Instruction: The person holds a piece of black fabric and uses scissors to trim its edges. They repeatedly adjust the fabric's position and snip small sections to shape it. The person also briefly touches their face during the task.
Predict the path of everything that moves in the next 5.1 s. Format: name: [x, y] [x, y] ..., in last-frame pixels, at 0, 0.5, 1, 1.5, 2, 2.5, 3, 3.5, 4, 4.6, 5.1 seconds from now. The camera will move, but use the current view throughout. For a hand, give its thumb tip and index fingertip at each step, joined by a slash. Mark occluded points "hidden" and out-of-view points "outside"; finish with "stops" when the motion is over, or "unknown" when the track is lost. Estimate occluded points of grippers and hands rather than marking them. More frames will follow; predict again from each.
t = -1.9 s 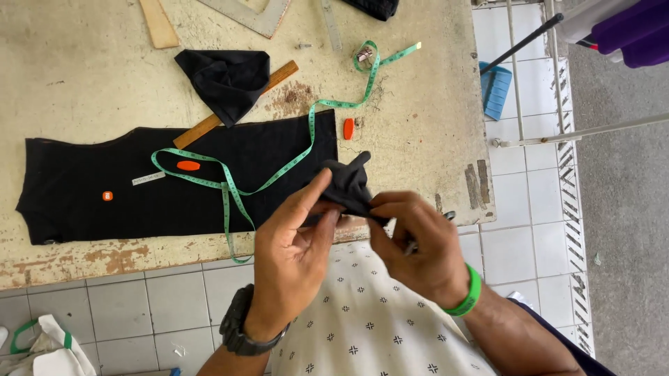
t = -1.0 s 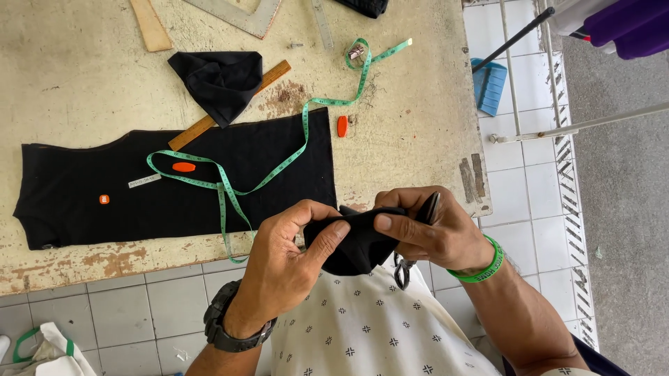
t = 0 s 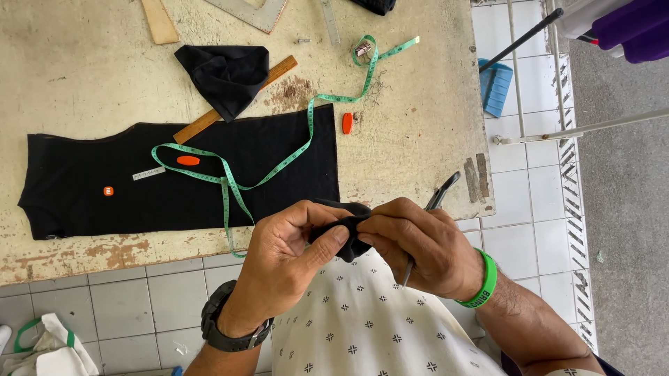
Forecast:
small black fabric piece: [345, 230] [336, 198] [338, 199] [342, 186] [347, 211] [334, 204] [351, 215] [353, 210] [347, 205] [334, 191] [293, 204]
black-handled scissors: [423, 225] [434, 227] [412, 231] [428, 219] [430, 211] [419, 240] [431, 218] [412, 248] [421, 249] [417, 238] hidden
left hand: [344, 231]/[350, 224] [333, 221]/[339, 212] [314, 202]/[317, 164] [334, 219]/[327, 171] [343, 237]/[342, 189] [345, 231]/[342, 185] [345, 246]/[339, 192] [350, 250]/[347, 195] [351, 244]/[343, 189] [335, 225]/[312, 170] [304, 236]/[268, 186]
right hand: [375, 233]/[366, 224] [374, 238]/[382, 206] [347, 245]/[348, 228] [369, 210]/[360, 195] [367, 208]/[366, 198] [374, 222]/[368, 230] [384, 200]/[382, 195] [365, 241]/[360, 232] [379, 239]/[375, 246] [343, 245]/[359, 206] [340, 212]/[334, 203]

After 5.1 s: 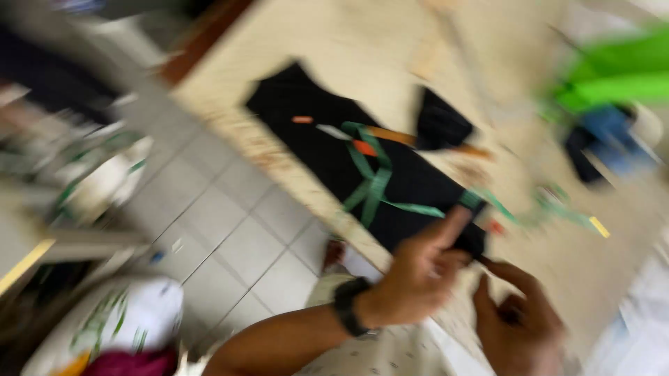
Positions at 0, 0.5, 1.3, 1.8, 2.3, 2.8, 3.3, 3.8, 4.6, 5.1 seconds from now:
small black fabric piece: [470, 238] [456, 257] [530, 304] [514, 301] [509, 300] [520, 289] [513, 222] [517, 284] [511, 310] [541, 274]
black-handled scissors: hidden hidden [595, 370] [576, 358] [593, 346] [590, 347] [566, 329] [549, 337] [580, 345] [558, 350]
left hand: [457, 265]/[462, 212] [433, 249]/[436, 229] [525, 287]/[519, 284] [513, 282]/[501, 278] [509, 282]/[503, 282] [517, 281]/[502, 288] [544, 276]/[536, 281] [533, 273]/[532, 271] [525, 285]/[522, 293] [514, 274]/[539, 260]
right hand: [488, 272]/[492, 262] [484, 249]/[482, 239] [554, 316]/[541, 323] [544, 315]/[551, 269] [527, 300]/[540, 288] [525, 304]/[535, 302] [526, 300]/[526, 304] [526, 302]/[522, 298] [548, 304]/[537, 285] [498, 301]/[501, 291]

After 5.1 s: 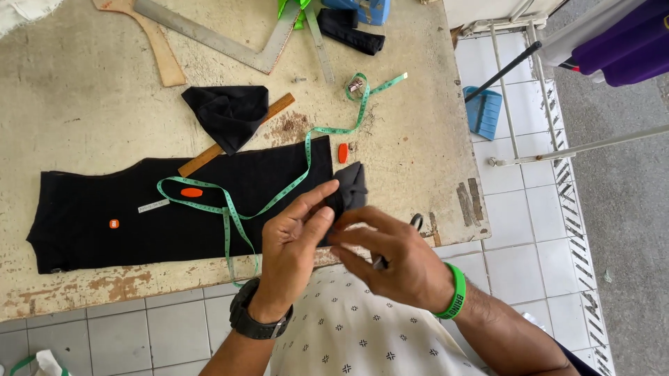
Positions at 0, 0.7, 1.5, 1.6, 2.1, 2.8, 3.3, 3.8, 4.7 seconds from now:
small black fabric piece: [346, 195] [345, 216] [342, 223] [350, 227] [348, 230] [352, 240] [347, 237] [347, 237] [336, 223]
black-handled scissors: [397, 244] [421, 222] [407, 234] [412, 222] [420, 224] [426, 207] [422, 236] [425, 233] [415, 251]
left hand: [330, 214]/[338, 185] [344, 240]/[343, 201] [344, 243]/[348, 204] [346, 247]/[348, 208] [346, 250]/[351, 210] [347, 263]/[361, 222] [341, 260]/[347, 215] [342, 259]/[347, 215] [346, 251]/[346, 200]
right hand: [335, 248]/[328, 240] [362, 214]/[356, 192] [368, 210]/[365, 217] [379, 196]/[374, 197] [369, 226]/[355, 216] [392, 186]/[400, 197] [380, 226]/[368, 215] [371, 233]/[369, 223] [387, 233]/[381, 240]

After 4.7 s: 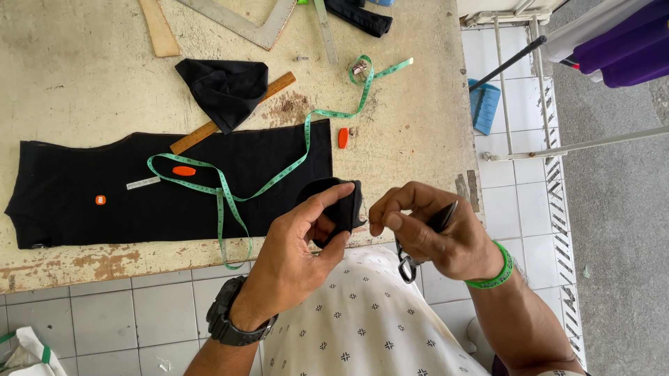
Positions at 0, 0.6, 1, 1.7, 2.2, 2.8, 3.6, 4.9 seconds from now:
small black fabric piece: [341, 208] [342, 207] [343, 204] [355, 252] [360, 247] [369, 235] [373, 235] [359, 222]
black-handled scissors: [423, 239] [466, 222] [416, 244] [414, 245] [418, 247] [415, 246] [413, 244] [410, 231]
left hand: [349, 236]/[352, 185] [344, 236]/[343, 186] [330, 224]/[336, 177] [341, 222]/[353, 220] [354, 229]/[344, 213] [361, 224]/[364, 220] [356, 211]/[359, 211] [337, 210]/[355, 186]
right hand: [395, 219]/[387, 227] [450, 182]/[448, 195] [370, 236]/[372, 217] [372, 227]/[368, 238] [381, 236]/[395, 245] [377, 217]/[397, 234] [374, 220]/[400, 237] [366, 218]/[350, 216]

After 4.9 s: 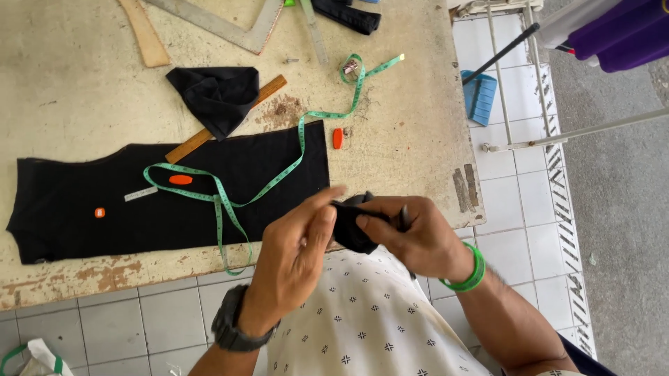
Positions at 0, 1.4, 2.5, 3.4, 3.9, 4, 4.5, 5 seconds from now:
small black fabric piece: [353, 225] [339, 203] [348, 208] [339, 216] [344, 225] [345, 226] [340, 226] [333, 217]
black-handled scissors: [406, 232] [410, 231] [402, 243] [423, 216] [422, 212] [421, 211] [419, 213] [418, 230]
left hand: [329, 214]/[348, 189] [327, 225]/[334, 181] [347, 238]/[350, 193] [335, 240]/[346, 202] [342, 251]/[349, 204] [342, 253]/[347, 204] [345, 254]/[349, 202] [340, 248]/[348, 200]
right hand: [361, 220]/[345, 219] [381, 216]/[374, 224] [370, 224]/[375, 238] [369, 213]/[367, 209] [359, 220]/[360, 200] [362, 216]/[360, 206] [359, 223]/[351, 202] [365, 223]/[368, 220]

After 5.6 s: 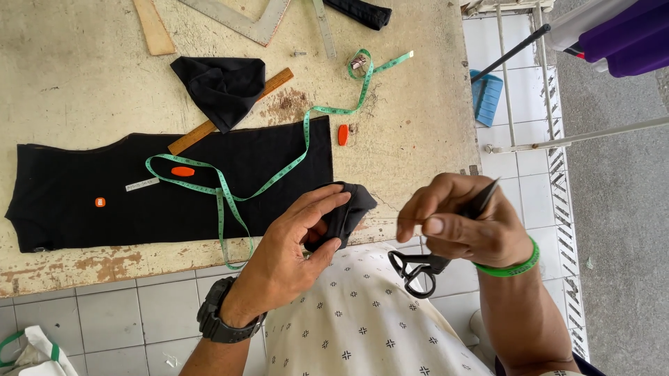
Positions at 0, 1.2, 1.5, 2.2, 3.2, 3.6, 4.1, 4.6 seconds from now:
small black fabric piece: [346, 211] [336, 204] [331, 191] [349, 217] [341, 205] [315, 182] [316, 175] [325, 181]
black-handled scissors: [446, 239] [480, 225] [475, 227] [461, 228] [468, 206] [403, 206] [402, 209] [377, 241]
left hand: [336, 245]/[348, 195] [331, 212]/[329, 187] [330, 209]/[338, 189] [350, 225]/[355, 205] [337, 212]/[343, 183] [300, 187]/[292, 137] [306, 199]/[298, 158] [321, 216]/[313, 171]
right hand: [426, 227]/[425, 227] [472, 196]/[467, 189] [458, 204]/[455, 195] [437, 206]/[435, 204] [471, 136]/[457, 143] [421, 136]/[407, 159] [383, 185]/[378, 198] [351, 227]/[356, 238]

